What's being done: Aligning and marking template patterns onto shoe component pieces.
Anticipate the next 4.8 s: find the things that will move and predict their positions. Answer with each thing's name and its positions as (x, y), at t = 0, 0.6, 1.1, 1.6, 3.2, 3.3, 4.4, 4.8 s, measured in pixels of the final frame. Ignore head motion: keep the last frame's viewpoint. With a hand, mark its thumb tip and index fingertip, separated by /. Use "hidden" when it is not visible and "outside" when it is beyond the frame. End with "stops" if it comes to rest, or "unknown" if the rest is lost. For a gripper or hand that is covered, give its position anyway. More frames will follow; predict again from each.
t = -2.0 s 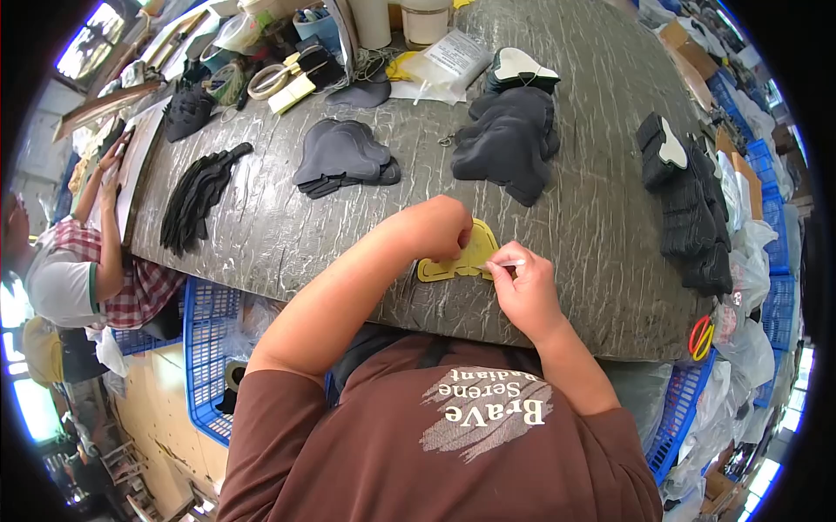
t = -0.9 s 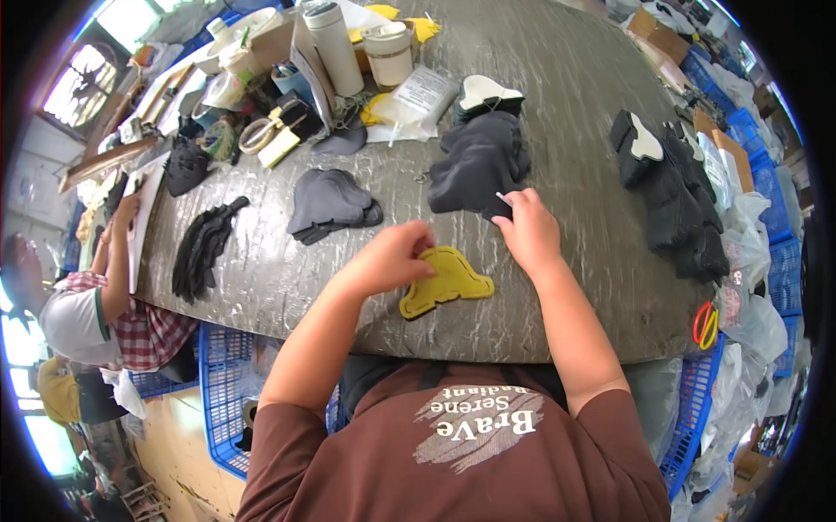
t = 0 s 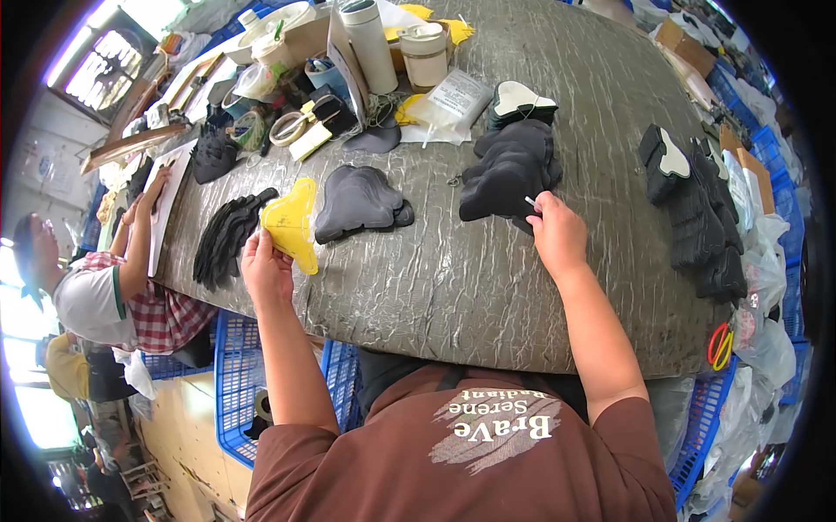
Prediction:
yellow shoe pattern template: (291, 223) (470, 286) (474, 281) (470, 281) (453, 288) (453, 287) (470, 280) (472, 279)
white marking pen: (532, 202) (507, 288) (501, 292) (500, 295) (465, 265) (467, 260) (487, 242) (505, 252)
dark gray shoe piece: (502, 192) (490, 261) hidden hidden hidden hidden hidden hidden
left hand: (260, 231)/(267, 229) (458, 265)/(448, 251) (441, 314)/(442, 294) (439, 314)/(441, 299) (495, 358)/(484, 309) stops
right hand: (526, 222)/(540, 211) (497, 320)/(508, 287) (498, 314)/(507, 291) (495, 314)/(503, 292) (454, 275)/(457, 271) (455, 271)/(459, 266) (480, 242)/(487, 240) (497, 251)/(504, 249)

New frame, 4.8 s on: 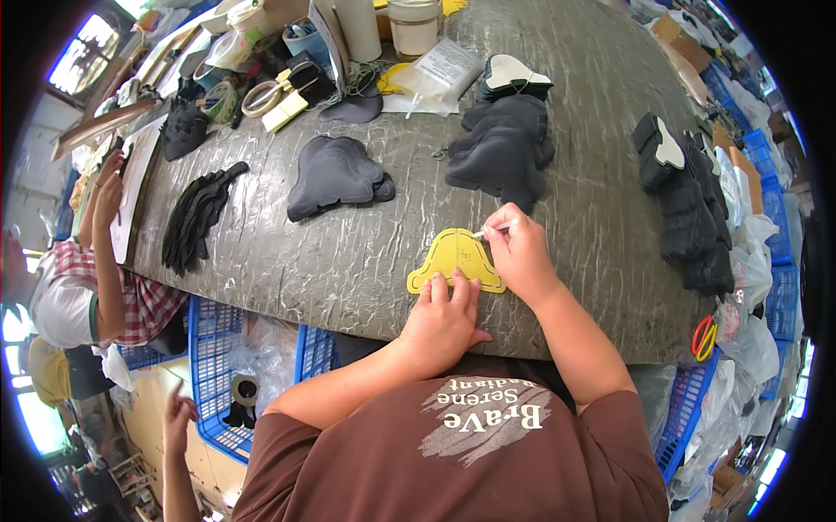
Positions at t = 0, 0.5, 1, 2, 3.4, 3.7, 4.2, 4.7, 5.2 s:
yellow shoe pattern template: (456, 258) (456, 259) (455, 258) (466, 252) (459, 263) (460, 261) (461, 262) (461, 261) (402, 210)
white marking pen: (492, 231) (513, 271) (528, 293) (442, 283) (488, 271) (483, 276) (501, 278) (522, 277) (520, 186)
left hand: (482, 338)/(473, 284) (479, 338)/(471, 284) (478, 336)/(472, 283) (444, 265)/(446, 251) (441, 267)/(445, 255) (441, 266)/(444, 255) (441, 268)/(443, 256) (439, 262)/(444, 230) (381, 203)/(375, 185)
right hand: (484, 230)/(492, 228) (503, 269)/(509, 268) (517, 288)/(523, 290) (434, 288)/(439, 285) (474, 274)/(482, 272) (471, 274)/(481, 274) (491, 277)/(498, 277) (512, 275)/(518, 274) (510, 211)/(524, 194)

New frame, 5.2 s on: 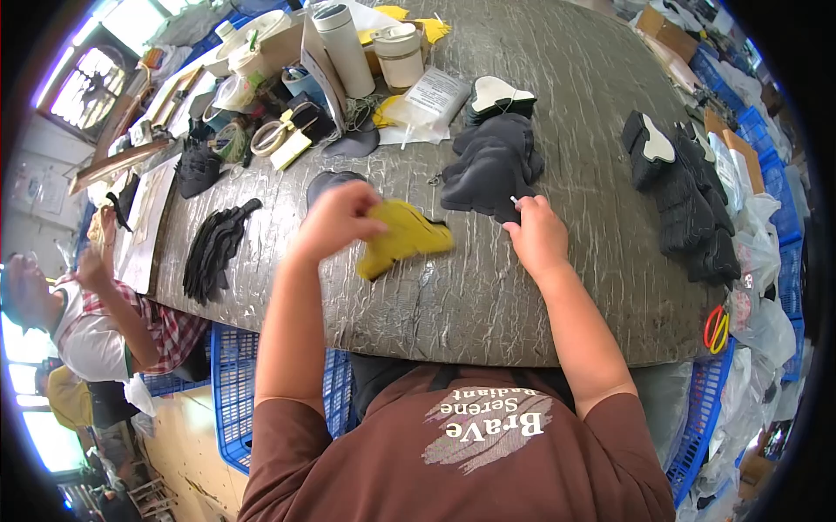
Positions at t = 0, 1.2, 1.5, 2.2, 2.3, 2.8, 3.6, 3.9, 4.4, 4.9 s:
yellow shoe pattern template: (404, 235) (462, 273) stops
white marking pen: (515, 201) (497, 277) (495, 282) (491, 284) (490, 284) (493, 284) (494, 287) (493, 287) (494, 288) (489, 244)
dark gray shoe piece: (376, 275) (338, 206) stops
left hand: (383, 229)/(377, 213) (447, 254)/(435, 235) (434, 308)/(432, 278) (431, 310)/(432, 294) (431, 310)/(432, 294) (442, 319)/(450, 292) (433, 312)/(448, 295) (432, 314)/(449, 293) (468, 337)/(467, 297) (486, 349)/(470, 297)
right hand: (508, 227)/(519, 209) (488, 308)/(499, 275) (490, 305)/(497, 284) (487, 304)/(493, 283) (487, 303)/(492, 283) (487, 305)/(494, 283) (489, 307)/(496, 284) (488, 306)/(495, 284) (489, 304)/(496, 283) (471, 256)/(478, 254)

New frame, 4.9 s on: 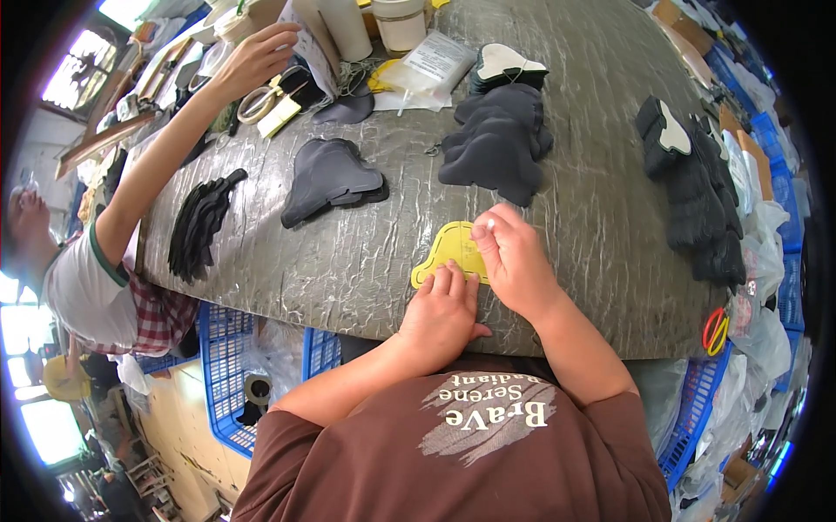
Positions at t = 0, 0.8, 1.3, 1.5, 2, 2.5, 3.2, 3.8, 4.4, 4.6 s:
yellow shoe pattern template: (457, 252) (436, 261) (448, 257) (453, 255) (461, 254) stops
white marking pen: (491, 224) (448, 243) (451, 228) (454, 219) (475, 204) (487, 209) (514, 252) (536, 286) (521, 283) (473, 285)
right hand: (471, 236)/(478, 234) (442, 249)/(445, 244) (442, 234)/(448, 227) (444, 226)/(452, 220) (468, 202)/(475, 201) (478, 210)/(487, 207) (506, 252)/(513, 250) (526, 284)/(533, 284) (517, 282)/(525, 285) (463, 289)/(475, 287)

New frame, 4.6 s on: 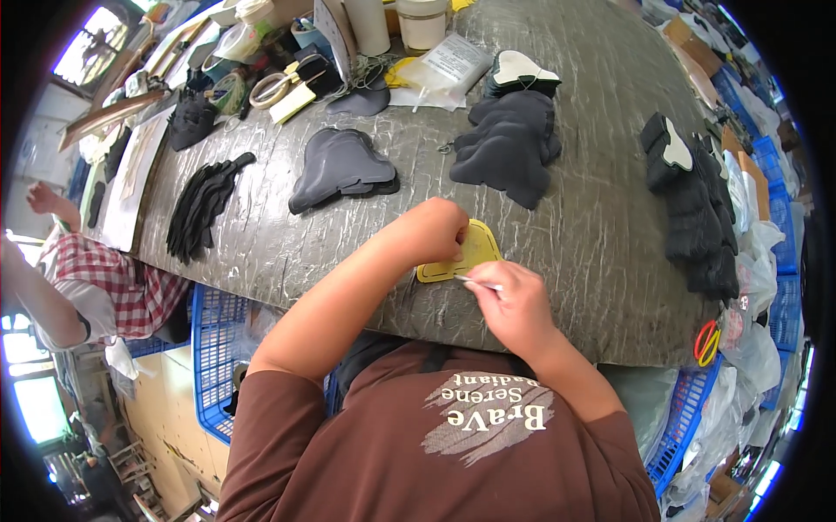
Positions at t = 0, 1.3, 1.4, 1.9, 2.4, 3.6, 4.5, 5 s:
yellow shoe pattern template: (470, 251) (469, 251) (469, 251) (468, 253) (471, 254) (468, 254) (466, 252) (350, 161)
white marking pen: (478, 282) (491, 262) (491, 262) (496, 265) (513, 272) (504, 269) (547, 205) (521, 190)
dark gray shoe piece: (500, 161) (500, 161) (500, 161) (500, 161) (500, 161) (500, 161) (500, 161) (492, 181)
left hand: (454, 258)/(453, 242) (453, 257)/(454, 244) (453, 257)/(454, 244) (453, 262)/(453, 246) (452, 259)/(452, 244) (451, 259)/(450, 244) (443, 251)/(445, 213) (323, 152)/(318, 150)
right hand: (468, 286)/(480, 284) (473, 267)/(482, 264) (476, 265)/(486, 263) (483, 267)/(493, 266) (504, 273)/(513, 272) (490, 271)/(502, 271) (538, 224)/(540, 215) (510, 220)/(523, 202)

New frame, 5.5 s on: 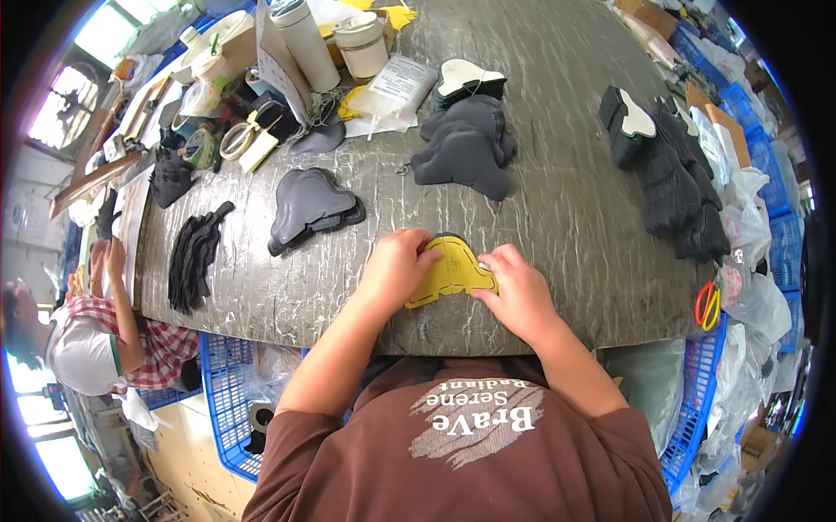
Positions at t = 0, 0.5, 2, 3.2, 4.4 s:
white marking pen: (483, 266) (481, 269) (489, 273) (445, 244) (467, 217)
left hand: (432, 255)/(422, 240) (421, 296)/(421, 281) (472, 321)/(458, 280) (480, 321)/(460, 287) (478, 319)/(461, 279)
right hand: (478, 292)/(484, 266) (474, 288)/(481, 266) (480, 291)/(487, 267) (437, 246)/(443, 242) (461, 216)/(465, 217)

